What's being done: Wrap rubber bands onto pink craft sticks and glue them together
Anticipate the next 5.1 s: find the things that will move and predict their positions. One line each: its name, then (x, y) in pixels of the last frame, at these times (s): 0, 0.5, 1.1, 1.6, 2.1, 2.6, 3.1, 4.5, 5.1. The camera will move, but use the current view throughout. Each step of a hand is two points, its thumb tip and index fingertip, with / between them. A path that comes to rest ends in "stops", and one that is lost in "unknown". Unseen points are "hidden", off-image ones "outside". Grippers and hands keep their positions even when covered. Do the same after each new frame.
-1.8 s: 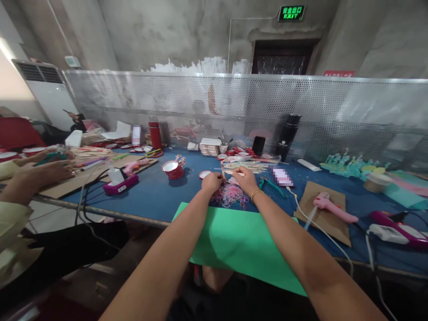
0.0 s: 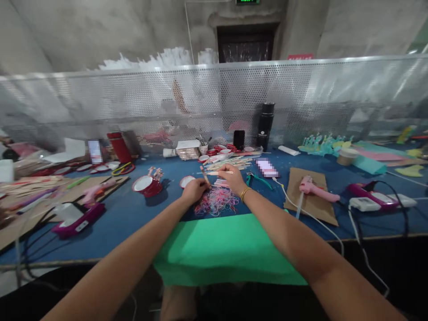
pale pink craft stick: (221, 173) (232, 169) (219, 176) (221, 177) (223, 177) (222, 176) (230, 173) (228, 186) (228, 186)
right hand: (219, 172)/(218, 172) (227, 168)/(225, 169) (216, 177)/(214, 177) (217, 177)/(216, 177) (218, 176)/(217, 178) (220, 175)/(219, 177) (232, 175)/(232, 175) unknown

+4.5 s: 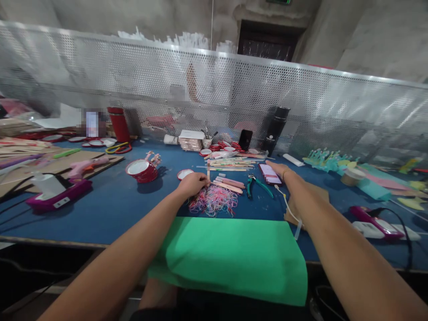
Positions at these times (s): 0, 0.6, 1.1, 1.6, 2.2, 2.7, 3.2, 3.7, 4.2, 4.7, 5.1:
pale pink craft stick: (228, 187) (228, 187) (228, 187) (225, 184) (224, 184) (229, 171) (230, 169) (230, 171) (228, 173) stops

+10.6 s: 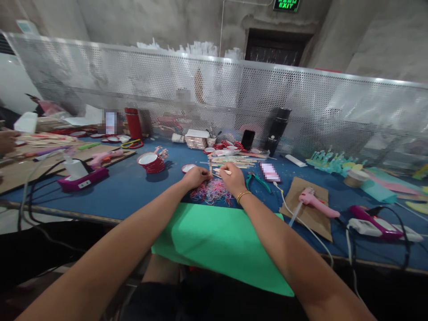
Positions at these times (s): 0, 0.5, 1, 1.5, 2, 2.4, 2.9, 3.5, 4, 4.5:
pink craft stick with rubber bands: (211, 167) (211, 167) (211, 166) (211, 169) (211, 169) (211, 169) (204, 160) (203, 155) (204, 159) (193, 157)
pale pink craft stick: (225, 171) (224, 171) (224, 171) (227, 171) (225, 173) (231, 168) (233, 168) (226, 167) (220, 165) (225, 161)
left hand: (214, 177)/(209, 180) (213, 177)/(210, 180) (214, 177)/(209, 181) (214, 178)/(209, 180) (214, 178)/(210, 180) (213, 177)/(210, 180) (207, 165)/(207, 168) (207, 165)/(207, 166) (213, 166)/(210, 166) (201, 157)/(201, 161)
right hand: (222, 171)/(220, 172) (220, 171)/(219, 172) (221, 171)/(220, 172) (222, 171)/(221, 172) (221, 171)/(220, 172) (226, 168)/(225, 169) (230, 168)/(227, 164) (227, 171)/(222, 166) (215, 168)/(214, 161) (219, 159)/(215, 153)

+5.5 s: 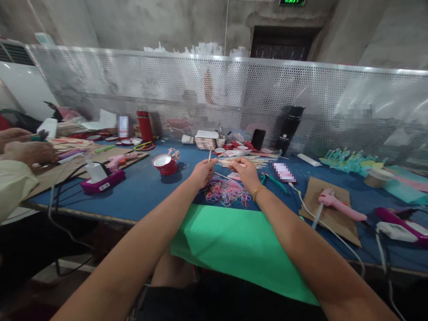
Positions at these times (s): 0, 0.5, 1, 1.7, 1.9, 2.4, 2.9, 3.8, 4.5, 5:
pink craft stick with rubber bands: (210, 158) (215, 156) (211, 157) (213, 157) (213, 158) (225, 165) (234, 167) (252, 151) (255, 150) (238, 161)
left hand: (219, 159)/(215, 164) (221, 159)/(220, 163) (217, 162)/(217, 164) (221, 161)/(224, 161) (219, 158)/(224, 158) (228, 169)/(230, 172) (216, 181)/(216, 176) (250, 198)/(253, 186) (255, 197)/(260, 194) (231, 161)/(233, 160)
right hand: (232, 161)/(231, 162) (233, 162)/(231, 162) (246, 169)/(242, 167) (228, 169)/(225, 168) (225, 170)/(223, 169) (226, 165)/(226, 170) (236, 161)/(235, 167) (253, 152)/(250, 158) (256, 152)/(253, 157) (240, 157)/(239, 164)

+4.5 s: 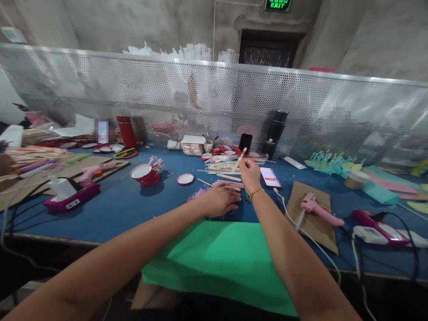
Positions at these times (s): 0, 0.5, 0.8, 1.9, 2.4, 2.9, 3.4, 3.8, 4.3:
pink craft stick with rubber bands: (240, 159) (222, 172) (221, 171) (212, 169) (215, 175) (218, 180) (217, 182) stops
pink hot glue gun: (318, 210) (318, 210) (318, 210) (318, 210) (314, 205) (312, 189) (246, 206) (244, 204) (244, 203)
left hand: (239, 209)/(245, 204) (214, 172)/(217, 170) (222, 171)/(226, 168) (210, 166)/(210, 165) (214, 169)/(215, 167) (214, 174)/(214, 173) (214, 176)/(215, 175) stops
right hand: (241, 161)/(238, 166) (223, 168)/(223, 174) (221, 167)/(220, 173) (232, 176)/(228, 173) (323, 215)/(320, 210) (309, 199)/(302, 198) (245, 215)/(238, 212) (242, 214)/(237, 211) (242, 214)/(237, 211)

